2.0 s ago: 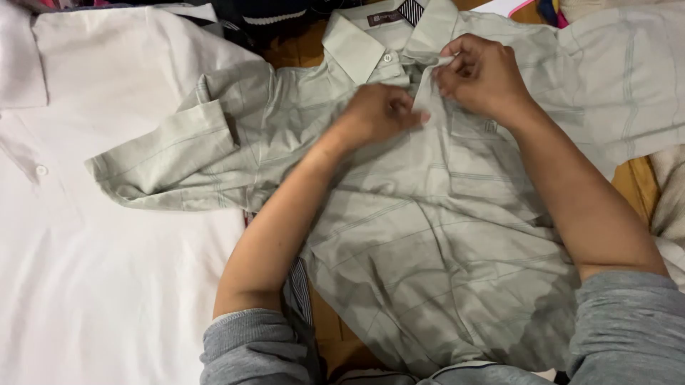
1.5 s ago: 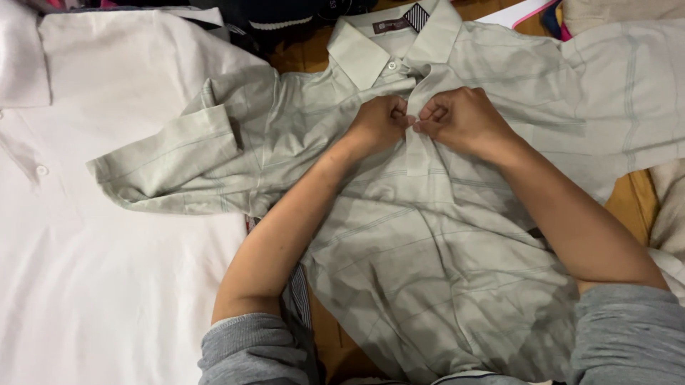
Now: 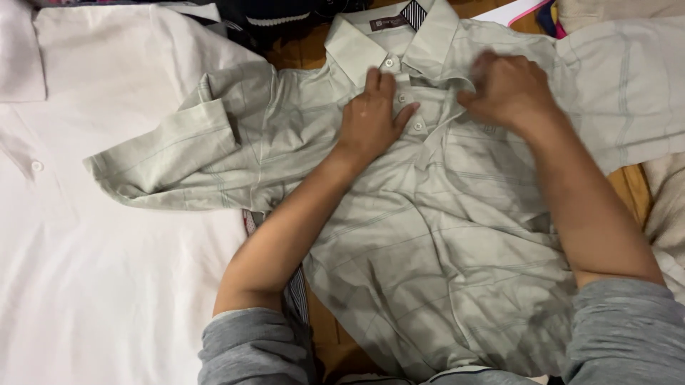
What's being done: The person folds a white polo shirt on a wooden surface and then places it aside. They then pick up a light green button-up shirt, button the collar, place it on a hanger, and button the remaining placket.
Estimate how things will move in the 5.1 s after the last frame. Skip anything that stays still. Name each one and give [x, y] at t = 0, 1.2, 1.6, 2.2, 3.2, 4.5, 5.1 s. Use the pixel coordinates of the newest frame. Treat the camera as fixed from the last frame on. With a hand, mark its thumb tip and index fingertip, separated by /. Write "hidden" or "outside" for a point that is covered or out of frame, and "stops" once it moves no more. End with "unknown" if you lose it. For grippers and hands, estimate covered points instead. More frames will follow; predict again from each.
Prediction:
light green polo shirt: [428, 201] [432, 206] [430, 209] [427, 219] [425, 221] [432, 227] [426, 215]
white plastic hanger: [503, 14] [503, 14] [503, 14] [481, 56] [487, 9] [449, 78] [559, 45]
pink plastic hanger: [524, 15] [524, 15] [524, 15] [524, 15] [458, 34] [455, 40] [455, 40]
left hand: [416, 103]/[392, 89] [284, 89]/[284, 81] [303, 86]/[309, 56] [350, 108]/[357, 102] [388, 116]/[377, 96] [333, 32]/outside [312, 63]/[309, 59]
right hand: [460, 98]/[475, 86] [532, 91]/[531, 71] [524, 81]/[503, 57] [494, 65]/[502, 54] [490, 38]/[502, 23] [471, 97]/[471, 94] [563, 28]/[592, 53]

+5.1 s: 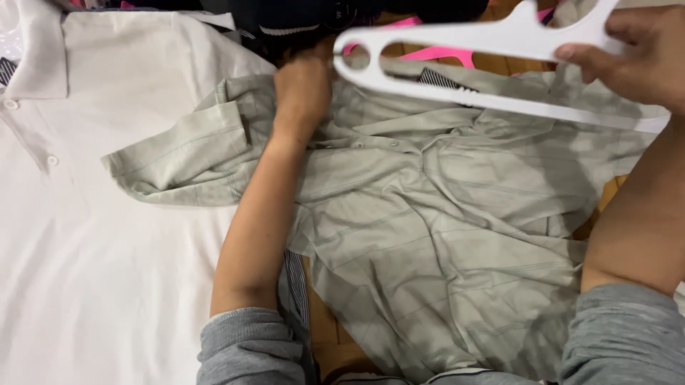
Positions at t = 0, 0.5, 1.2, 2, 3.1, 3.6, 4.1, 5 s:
white plastic hanger: [557, 59] [554, 74] [469, 79] [450, 81] [439, 51] [449, 58] [451, 49] [436, 90]
left hand: [322, 70]/[320, 67] [336, 43]/[326, 36] [387, 41]/[382, 31] [392, 71]/[371, 59] [379, 62]/[365, 46] [389, 66]/[383, 44] [434, 179]/[413, 153] [423, 217]/[419, 215]
right hand: [560, 44]/[587, 68] [550, 65]/[592, 77] [457, 75]/[505, 83] [584, 10]/[555, 31] [532, 66]/[535, 70] [512, 68]/[525, 67] [512, 63]/[529, 32] [475, 225]/[474, 214]

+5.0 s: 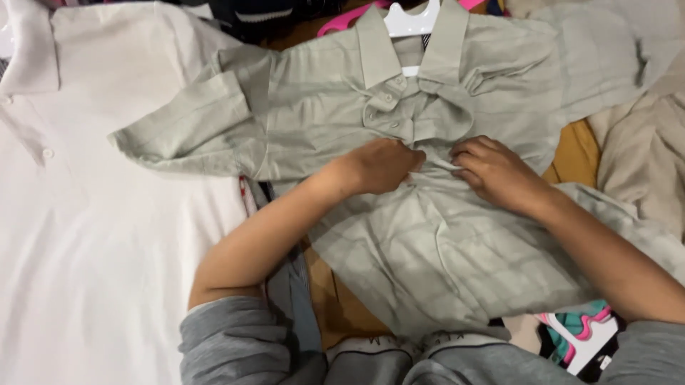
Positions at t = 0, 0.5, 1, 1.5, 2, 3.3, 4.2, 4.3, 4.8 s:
light green polo shirt: [417, 182] [408, 206] [412, 188] [401, 184] stops
left hand: [409, 173]/[405, 173] [394, 148]/[372, 128] [389, 66]/[385, 62] [383, 103]/[364, 89] [386, 136]/[391, 139] [390, 128]/[393, 125] [396, 132]/[399, 122] [397, 126]/[400, 119] [400, 124]/[400, 117]
right hand: [456, 175]/[454, 165] [448, 163]/[463, 164] [420, 73]/[424, 70] [413, 110]/[424, 105] [394, 139]/[397, 139] [405, 131]/[406, 126] [398, 133]/[404, 128] stops

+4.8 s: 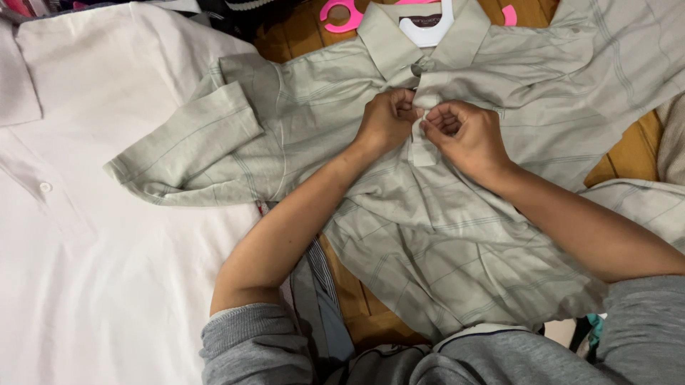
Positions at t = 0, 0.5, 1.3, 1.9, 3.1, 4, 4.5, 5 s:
left hand: [424, 111]/[424, 103] [422, 111]/[422, 102] [406, 139]/[405, 141] [411, 96]/[395, 85] [411, 94]/[415, 90] [416, 86]/[418, 88] [418, 92]/[418, 87] [418, 84]/[419, 88]
right hand: [422, 122]/[431, 117] [430, 115]/[433, 112] [427, 164]/[431, 139] [453, 90]/[452, 75] [431, 84]/[430, 81] [427, 84]/[426, 78] [419, 93]/[426, 78] [417, 90]/[428, 82]

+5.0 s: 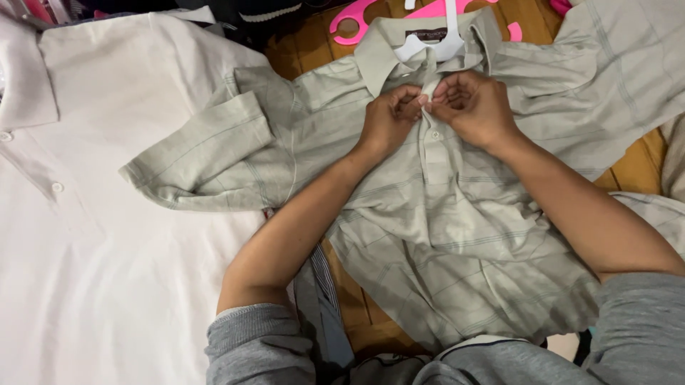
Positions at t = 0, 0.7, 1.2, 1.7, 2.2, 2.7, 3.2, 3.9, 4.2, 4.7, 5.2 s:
left hand: [426, 97]/[427, 101] [428, 99]/[425, 88] [422, 103]/[422, 79] [395, 76]/[394, 65] [407, 74]/[401, 56] [408, 75]/[396, 90] [421, 75]/[418, 83] [418, 86]/[410, 88] [415, 82]/[406, 101] [408, 79]/[413, 99] [412, 91]/[424, 42]
right hand: [425, 103]/[436, 96] [438, 101]/[453, 92] [442, 100]/[438, 93] [407, 86]/[429, 76] [435, 64]/[442, 61] [426, 81]/[433, 74] [426, 78]/[426, 75] [421, 89]/[423, 78] [416, 93]/[418, 82] [415, 95]/[419, 85] [420, 90]/[422, 78]

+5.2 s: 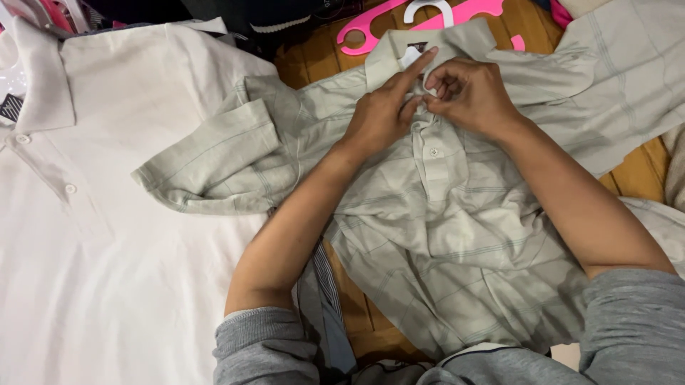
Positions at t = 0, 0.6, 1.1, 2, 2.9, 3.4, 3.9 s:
left hand: [418, 102]/[430, 55] [418, 99]/[426, 80] [420, 98]/[428, 81] [425, 103]/[421, 96] [386, 99]/[382, 77] [382, 83]/[384, 67] [375, 55]/[366, 65]
right hand: [426, 100]/[428, 89] [430, 104]/[428, 102] [434, 95]/[426, 98] [432, 109]/[436, 98] [451, 73]/[441, 46] [494, 17]/[491, 28] [476, 81]/[476, 58]

